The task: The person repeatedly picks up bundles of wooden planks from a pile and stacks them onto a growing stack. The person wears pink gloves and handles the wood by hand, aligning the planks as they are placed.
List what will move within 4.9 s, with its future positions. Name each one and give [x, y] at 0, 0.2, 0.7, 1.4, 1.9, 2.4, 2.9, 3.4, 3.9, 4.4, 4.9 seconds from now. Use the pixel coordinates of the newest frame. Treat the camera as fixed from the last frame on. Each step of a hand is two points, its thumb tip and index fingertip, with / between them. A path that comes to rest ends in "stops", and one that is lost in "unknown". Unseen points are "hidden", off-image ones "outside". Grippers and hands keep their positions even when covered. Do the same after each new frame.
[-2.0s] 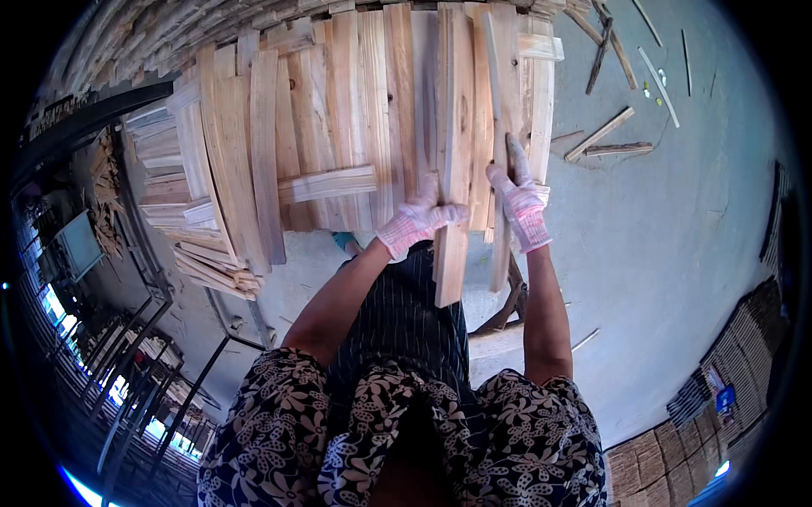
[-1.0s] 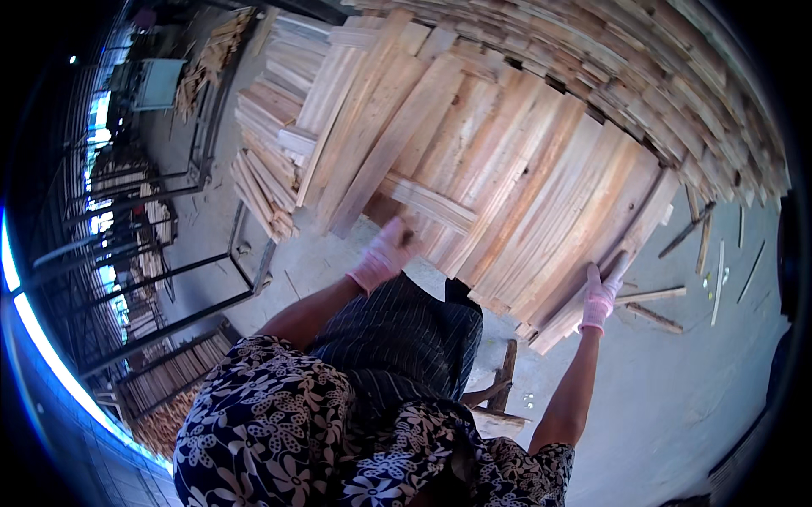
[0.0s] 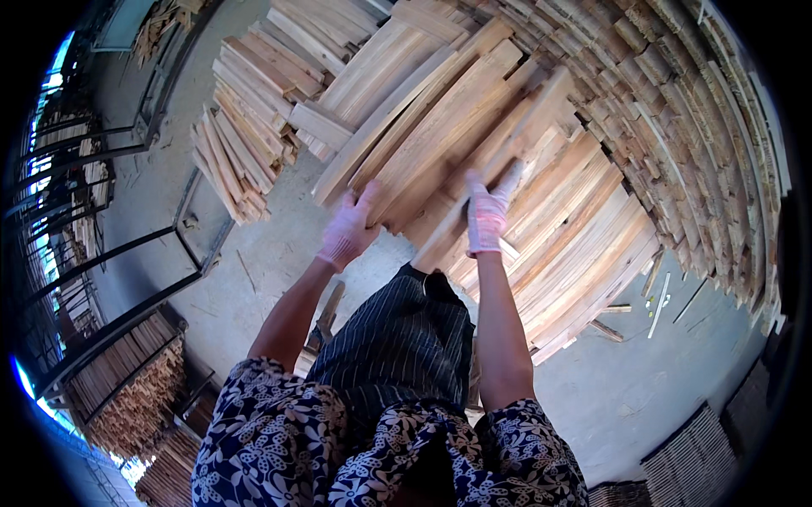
small bunch of wooden planks: [497, 165] [489, 141] [569, 317] [594, 301] [601, 297] [609, 298] [603, 302] stops
stacked tan wooden slats: [438, 137] [423, 130] [494, 153] [477, 350] [509, 337] [506, 335] [533, 369] [614, 322] [611, 299] [608, 193] [612, 204]
stacked light wooden slats: [425, 112] [425, 112] [425, 112] [425, 112] [425, 112] [425, 112] [425, 112] [425, 112] [425, 112] [438, 102] [425, 113]
left hand: [375, 229]/[370, 185] [366, 247]/[358, 199] [444, 221]/[443, 184] [458, 349]/[460, 342] [507, 332]/[507, 325] [498, 328]/[498, 322] [484, 388]/[494, 377] [509, 373]/[504, 356] [422, 235]/[411, 211] [408, 131]/[419, 102] [412, 138]/[426, 105]
right hand: [469, 172]/[516, 162] [441, 150]/[488, 141] [549, 324]/[581, 329] [601, 305]/[611, 302] [598, 296]/[615, 301] [599, 276]/[614, 266] [501, 394]/[518, 360] [609, 314]/[623, 311] [594, 329]/[618, 311] [614, 223]/[617, 194] [592, 241]/[596, 212]

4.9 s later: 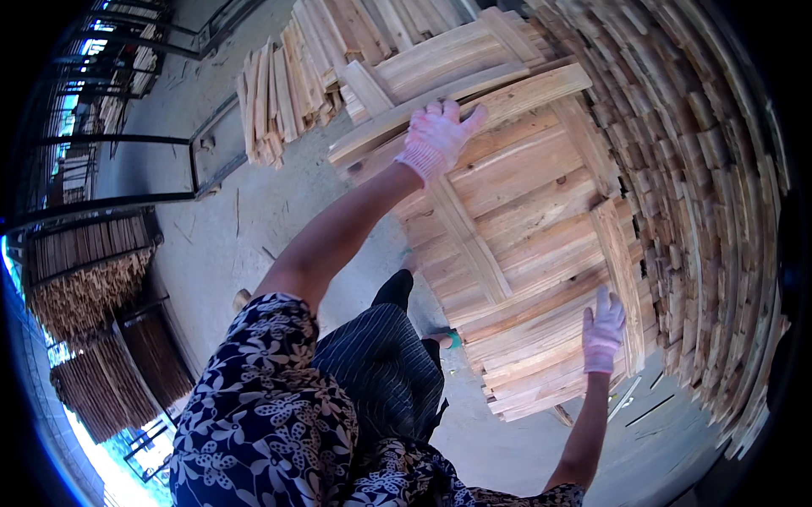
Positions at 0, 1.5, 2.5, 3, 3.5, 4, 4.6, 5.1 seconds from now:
stacked light wooden slats: [476, 114] [494, 347] [489, 334] [494, 354] stops
long wooden slat: [425, 108] [425, 108] [432, 91] [482, 102] [466, 94] stops
bundle of brown wooden planks: hidden hidden hidden [350, 31] [350, 31] [336, 36] [327, 38] [278, 51]
left hand: [452, 138]/[479, 111] [439, 285]/[472, 289] [379, 168]/[372, 120] [395, 168]/[405, 136] [322, 68]/[315, 67] [352, 54]/[324, 66] [317, 61]/[317, 82] [258, 72]/[272, 99]
right hand: [588, 312]/[603, 284] [492, 359]/[483, 337] [474, 321]/[483, 298] [469, 125]/[501, 121] [402, 58]/[409, 82] [374, 65]/[389, 83] [340, 49]/[353, 57] [310, 52]/[302, 77]

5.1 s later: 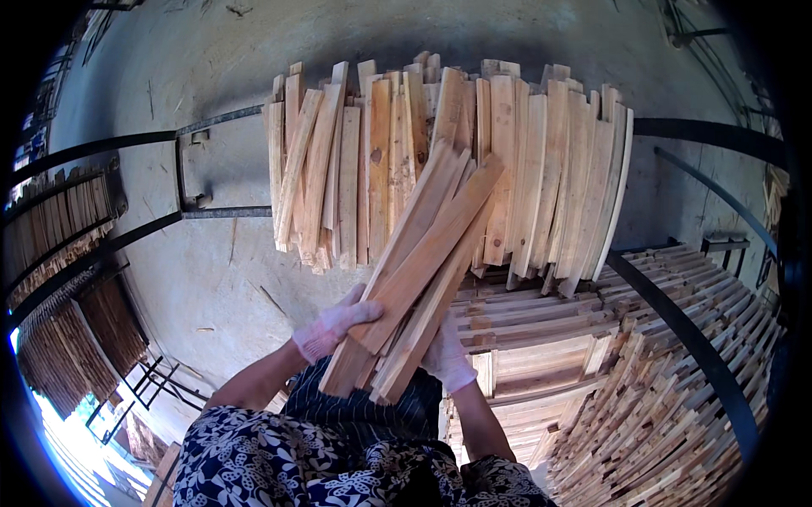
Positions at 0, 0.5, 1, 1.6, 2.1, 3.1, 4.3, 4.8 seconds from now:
long wooden slat: [546, 393] [546, 393] [546, 393] [546, 393] [546, 393] [533, 383] [539, 378] [539, 378]
bundle of brown wooden planks: [416, 273] [457, 304] [520, 443] [510, 434] [525, 442] [530, 444] [524, 440] [514, 447]
left hand: [380, 302]/[366, 281] [411, 369]/[395, 319] [470, 460]/[488, 423] [472, 435]/[479, 408] [499, 368]/[514, 350] [527, 343]/[541, 340] [518, 439]/[532, 407] [516, 398]/[544, 381]
right hand: [453, 291]/[420, 285] [463, 311]/[446, 293] [504, 443]/[505, 427] [496, 431]/[515, 437] [512, 434]/[536, 434] [533, 370]/[552, 375] [504, 435]/[515, 438] [508, 432]/[524, 441]

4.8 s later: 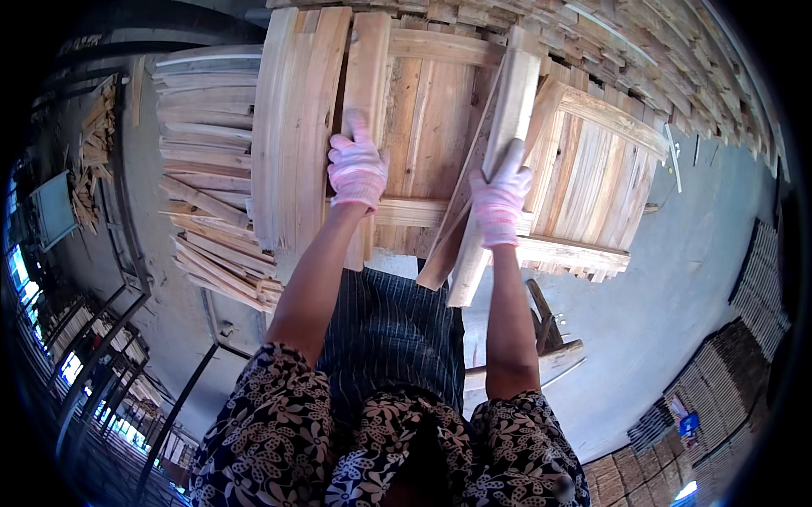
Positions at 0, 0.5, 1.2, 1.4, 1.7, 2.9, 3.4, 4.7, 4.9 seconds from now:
bundle of brown wooden planks: [492, 171] [496, 180] [424, 158] [486, 170] [489, 151] [360, 147] hidden hidden hidden
bundle of pale wooden planks: hidden hidden hidden hidden hidden [196, 110] [236, 77] [176, 163] [185, 205]
left hand: [387, 153]/[347, 114] [473, 156]/[458, 138] [413, 124]/[387, 115] [280, 163]/[257, 144] [265, 181]/[256, 161] [279, 172]/[278, 163] [226, 111]/[234, 123] [184, 198]/[207, 188] [190, 246]/[219, 237]
right hand: [476, 173]/[526, 145] [472, 191]/[526, 171] [419, 177]/[444, 129] [468, 179]/[508, 141] [470, 126]/[503, 94] [346, 59]/[346, 19] [314, 21]/[327, 23] [193, 170]/[222, 170] [196, 188]/[216, 202]

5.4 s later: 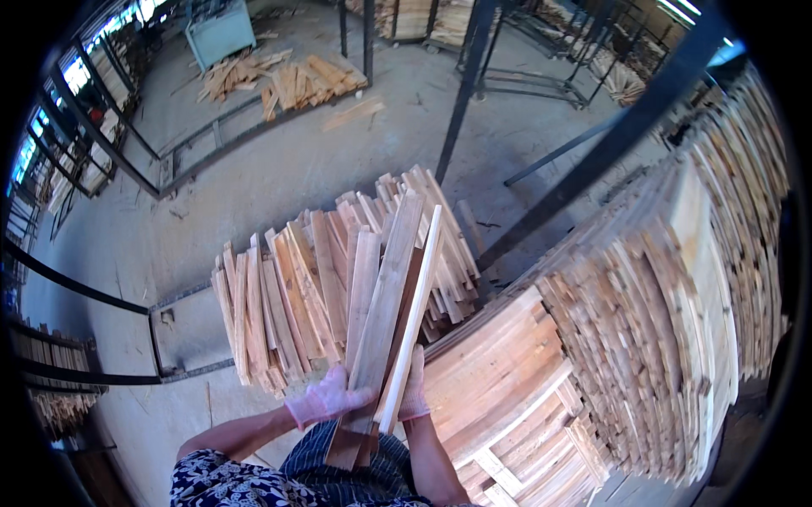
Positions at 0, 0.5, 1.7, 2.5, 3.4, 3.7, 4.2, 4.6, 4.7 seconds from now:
bundle of pale wooden planks: [387, 323] [523, 478] [551, 506] [552, 505] [561, 472] [561, 472] [561, 472] [547, 486] [550, 499]
left hand: [373, 395]/[346, 377] [493, 483]/[490, 434] [536, 500]/[539, 482] [497, 468]/[512, 436] [518, 434]/[530, 425] [512, 433]/[522, 424] [448, 337]/[444, 317] [467, 331]/[463, 305] [496, 361]/[495, 339]
right hand: [419, 348]/[381, 341] [530, 474]/[548, 455] [549, 506]/[563, 500] [535, 503]/[558, 493] [514, 443]/[544, 442] [524, 438]/[553, 436] [518, 419]/[543, 422] [545, 470]/[569, 470] [555, 476]/[576, 477]

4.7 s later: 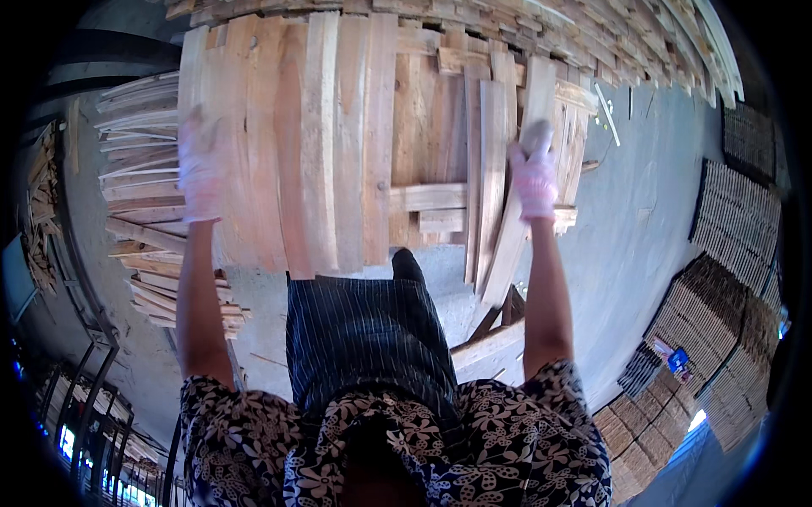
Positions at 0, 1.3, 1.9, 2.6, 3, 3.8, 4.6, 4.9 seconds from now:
bundle of pale wooden planks: [523, 184] [509, 183] [505, 148] [502, 150] [449, 134] [454, 131] hidden hidden
left hand: [230, 127]/[209, 113] [413, 122]/[413, 86] [197, 194]/[188, 177] [186, 205]/[179, 188] [189, 208]/[182, 185] [323, 135]/[303, 106] [162, 195]/[168, 194] [165, 172]/[170, 196]
right hand: [505, 142]/[542, 125] [489, 182]/[525, 141] [409, 132]/[447, 105] [483, 132]/[515, 108] [435, 111]/[457, 87] [531, 95]/[527, 61] [172, 112]/[191, 105] [203, 125]/[226, 131]

